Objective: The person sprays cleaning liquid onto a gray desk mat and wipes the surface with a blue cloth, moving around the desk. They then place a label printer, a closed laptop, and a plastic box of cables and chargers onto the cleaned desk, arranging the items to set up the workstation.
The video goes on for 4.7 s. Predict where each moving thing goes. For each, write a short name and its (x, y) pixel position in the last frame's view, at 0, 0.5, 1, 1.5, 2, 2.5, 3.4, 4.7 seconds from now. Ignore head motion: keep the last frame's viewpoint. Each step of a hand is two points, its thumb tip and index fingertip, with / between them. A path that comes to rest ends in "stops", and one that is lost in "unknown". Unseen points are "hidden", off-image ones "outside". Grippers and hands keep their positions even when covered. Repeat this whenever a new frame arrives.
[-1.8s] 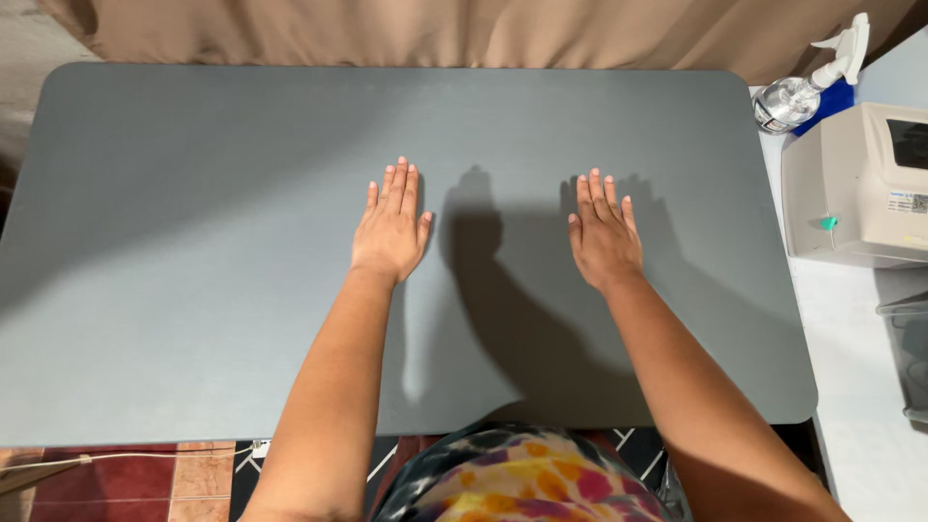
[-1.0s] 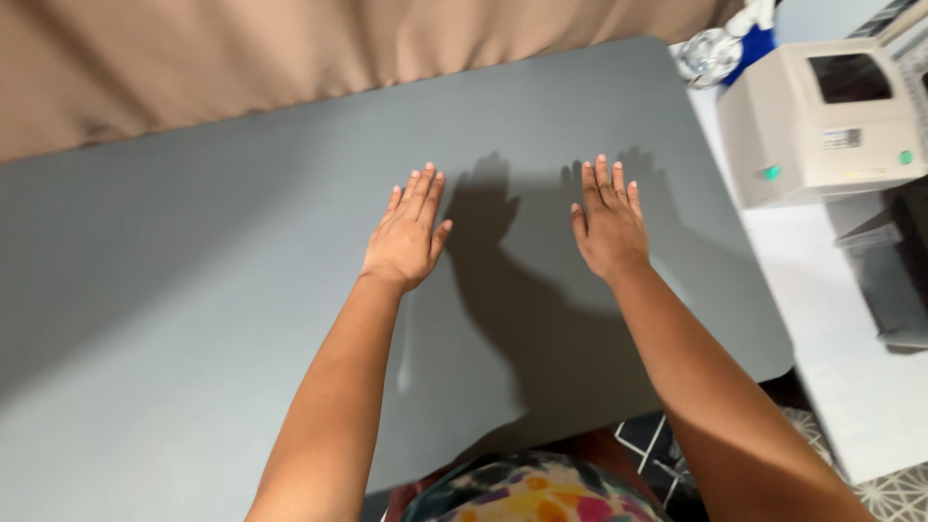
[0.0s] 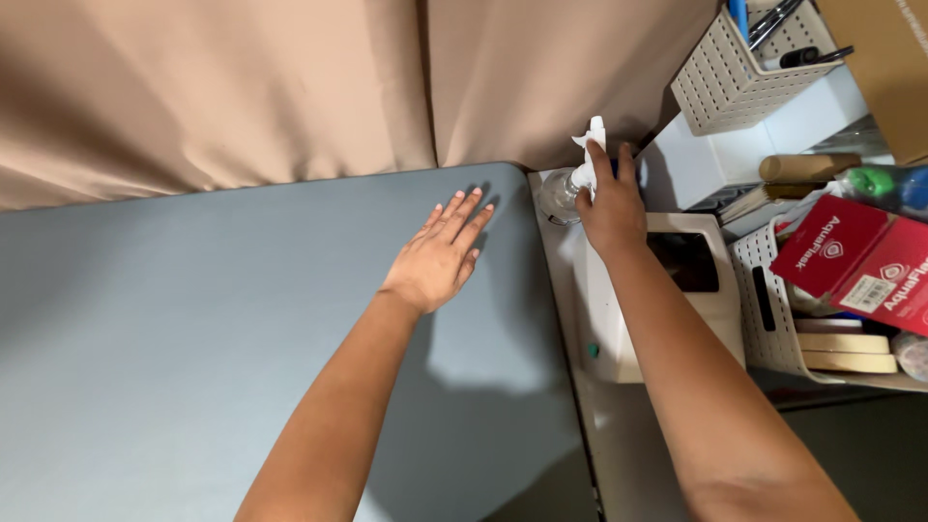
clear spray bottle with white trigger: (577, 181) (559, 170) (482, 251) (479, 259) (478, 257) (468, 254) stops
blue microfiber cloth: (639, 175) (639, 175) (639, 175) (601, 177) (590, 184) (547, 262) (279, 415) (292, 410)
left hand: (474, 250)/(488, 207) (502, 242)/(516, 191) (480, 221)/(494, 200) (471, 239)/(477, 233) (472, 242)/(479, 236) (468, 275)/(454, 220) (208, 400)/(206, 377) (237, 405)/(244, 387)
right hand: (583, 191)/(592, 140) (571, 182)/(563, 164) (478, 266)/(487, 240) (580, 193)/(584, 167) (581, 171)/(580, 165) (606, 280)/(587, 264) (459, 394)/(436, 392) (356, 448)/(362, 432)

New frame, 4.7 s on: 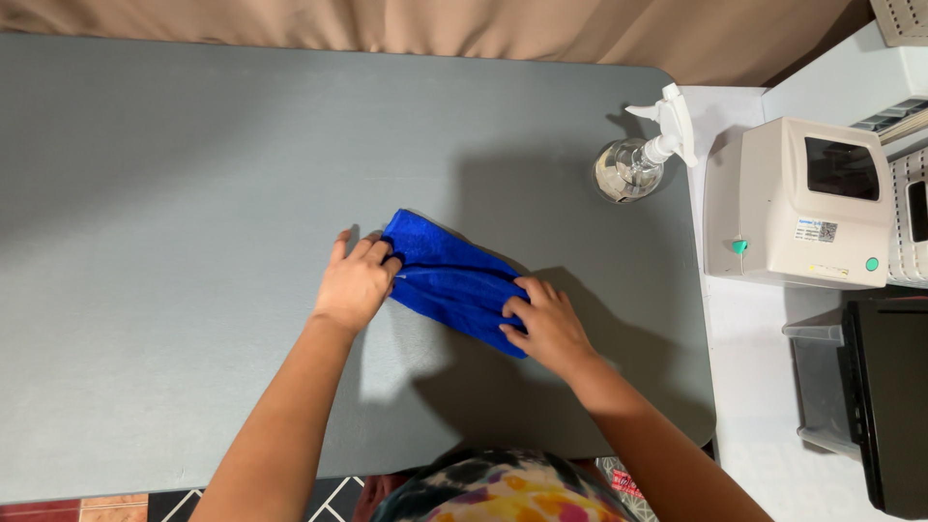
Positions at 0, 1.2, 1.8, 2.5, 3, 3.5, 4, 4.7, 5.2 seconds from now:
clear spray bottle with white trigger: (644, 158) (644, 158) (644, 158) (644, 158) (629, 161) (573, 297) (523, 337) (521, 387) (561, 363)
blue microfiber cloth: (457, 283) (494, 303) (477, 262) (469, 290) (462, 300) (424, 295) (418, 296) (410, 298) (378, 265)
left hand: (390, 276)/(397, 260) (433, 341)/(410, 313) (410, 277)/(398, 227) (445, 300)/(452, 262) (456, 303)/(445, 272) (415, 307)/(411, 265) (397, 318)/(399, 260) (381, 305)/(381, 275) (389, 283)/(390, 231)
right hand: (503, 327)/(510, 315) (498, 249)/(505, 209) (568, 288)/(564, 278) (608, 231)/(646, 206) (633, 160)/(646, 142) (554, 275)/(544, 240) (481, 310)/(483, 306) (482, 369)/(472, 359) (532, 334)/(512, 320)

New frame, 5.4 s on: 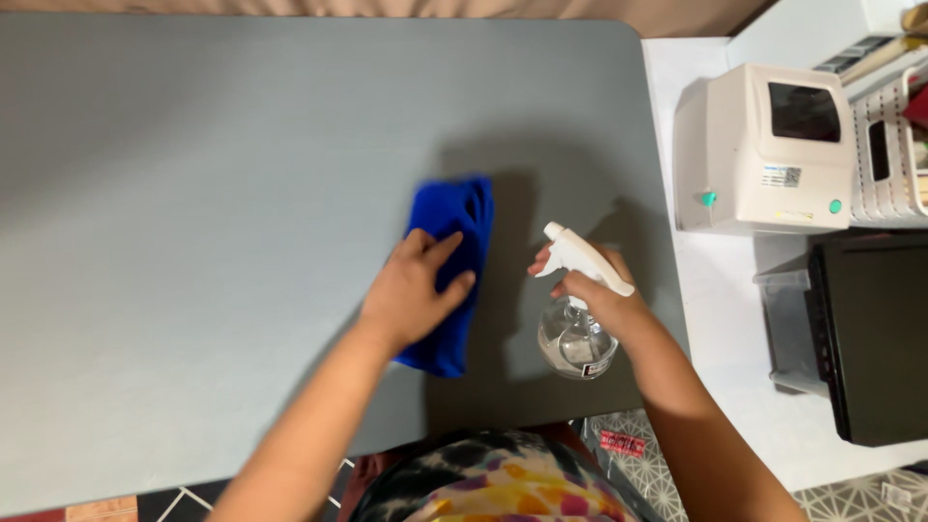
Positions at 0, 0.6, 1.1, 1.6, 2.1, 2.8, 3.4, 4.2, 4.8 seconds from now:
clear spray bottle with white trigger: (577, 310) (601, 302) (652, 364) (723, 460) (726, 411) (702, 347) (681, 302) (687, 226) (680, 199)
blue microfiber cloth: (445, 276) (464, 302) (521, 340) (493, 387) (533, 400) (549, 388) (574, 373) (581, 147) (595, 118)
left hand: (469, 280)/(456, 234) (477, 333)/(484, 282) (540, 367)/(542, 317) (512, 404)/(496, 357) (560, 421)/(537, 374) (575, 409)/(557, 359) (601, 407)/(596, 354) (599, 172)/(611, 127) (605, 144)/(631, 110)
right hand: (569, 280)/(544, 256) (589, 279)/(562, 252) (623, 336)/(603, 308) (676, 432)/(668, 421) (683, 375)/(675, 363) (673, 313)/(663, 307) (658, 268)/(648, 261) (675, 204)/(663, 182) (669, 177)/(655, 153)

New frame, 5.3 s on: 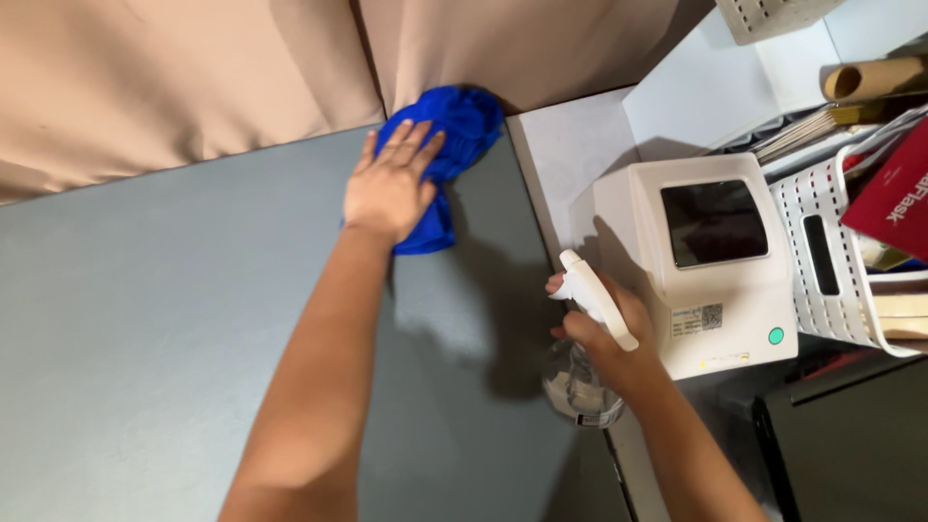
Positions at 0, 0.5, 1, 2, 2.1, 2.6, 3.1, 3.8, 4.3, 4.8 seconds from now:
clear spray bottle with white trigger: (587, 352) (605, 374) outside outside outside outside outside outside outside (392, 455)
blue microfiber cloth: (428, 167) (507, 333) outside outside outside outside outside outside outside (193, 472)
left hand: (431, 182)/(440, 130) (526, 386)/(552, 346) outside outside outside outside outside outside outside/(203, 506) (225, 498)/(189, 438)
right hand: (574, 317)/(559, 278) (597, 338)/(577, 293) (603, 517)/(571, 464) outside outside outside outside outside (379, 500)/(385, 486) (337, 413)/(340, 393)

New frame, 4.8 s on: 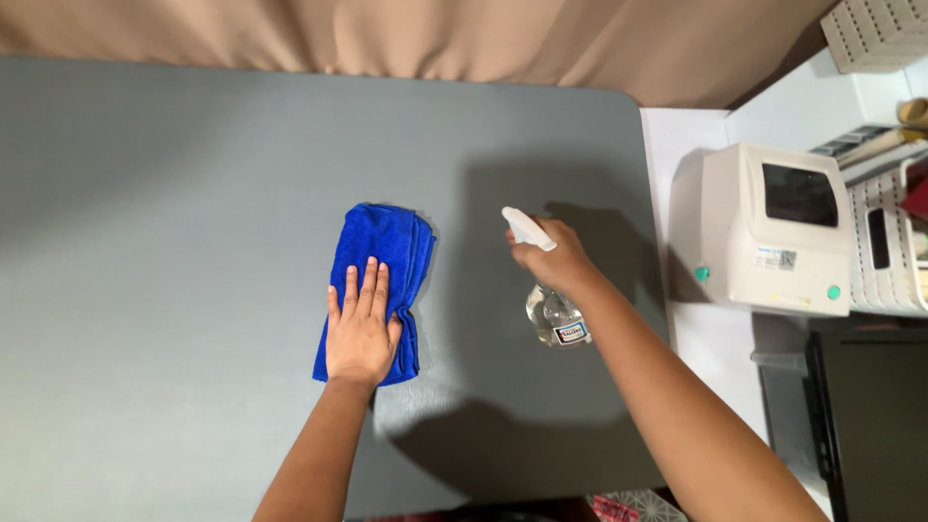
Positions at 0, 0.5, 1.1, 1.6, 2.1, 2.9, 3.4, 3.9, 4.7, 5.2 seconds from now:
clear spray bottle with white trigger: (550, 286) (511, 204) (570, 199) (586, 237) (619, 353) (582, 442) (535, 451) (501, 439) (455, 378) (380, 467)
blue microfiber cloth: (377, 291) (371, 200) (424, 100) (504, 258) (487, 249) (301, 412) (422, 421) (413, 390) (169, 307) (105, 373)
left hand: (393, 318)/(380, 265) (388, 222)/(373, 172) (442, 116)/(457, 78) (487, 298)/(529, 272) (479, 287)/(497, 246) (328, 451)/(309, 399) (419, 463)/(430, 418) (427, 436)/(433, 383) (188, 326)/(166, 284) (117, 408)/(101, 359)
right hand: (518, 248)/(513, 241) (479, 165)/(482, 164) (551, 168)/(542, 160) (563, 209)/(551, 196) (596, 319)/(582, 297) (549, 420)/(532, 395) (499, 426)/(483, 395) (480, 399)/(468, 362) (418, 349)/(418, 340) (339, 442)/(340, 431)

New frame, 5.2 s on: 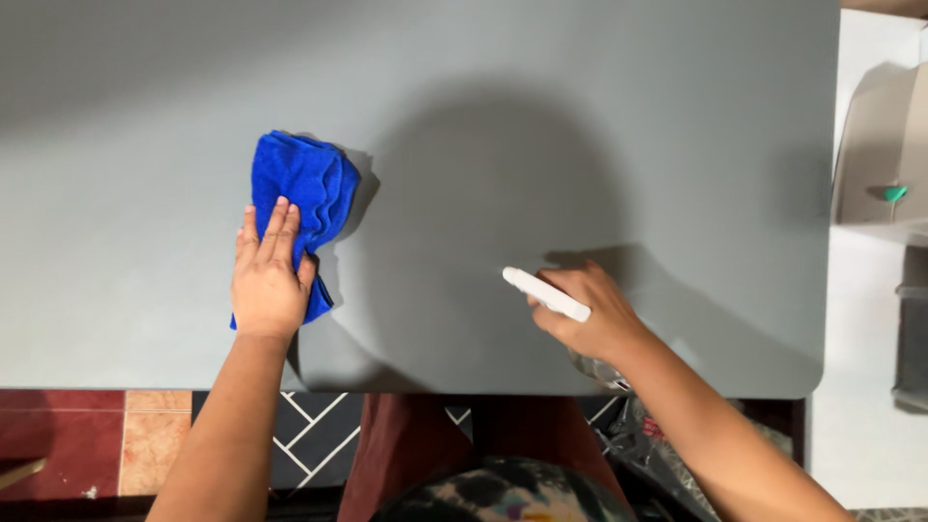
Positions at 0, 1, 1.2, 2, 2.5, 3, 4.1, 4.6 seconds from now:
clear spray bottle with white trigger: (580, 336) (518, 311) (538, 273) (552, 150) (540, 96) (548, 102) (599, 91) (612, 107)
blue microfiber cloth: (297, 222) (308, 270) (317, 272) (326, 234) (293, 79) outside outside (491, 197)
left hand: (306, 257)/(295, 207) (323, 303)/(306, 253) (334, 303)/(317, 253) (343, 262)/(327, 209) (307, 117)/(292, 51) outside outside (487, 255)/(529, 226)
right hand: (537, 309)/(533, 301) (479, 279)/(479, 268) (497, 238)/(500, 234) (510, 106)/(511, 101) (509, 46)/(508, 44) (533, 70)/(519, 27) (613, 75)/(625, 24) (625, 93)/(616, 46)

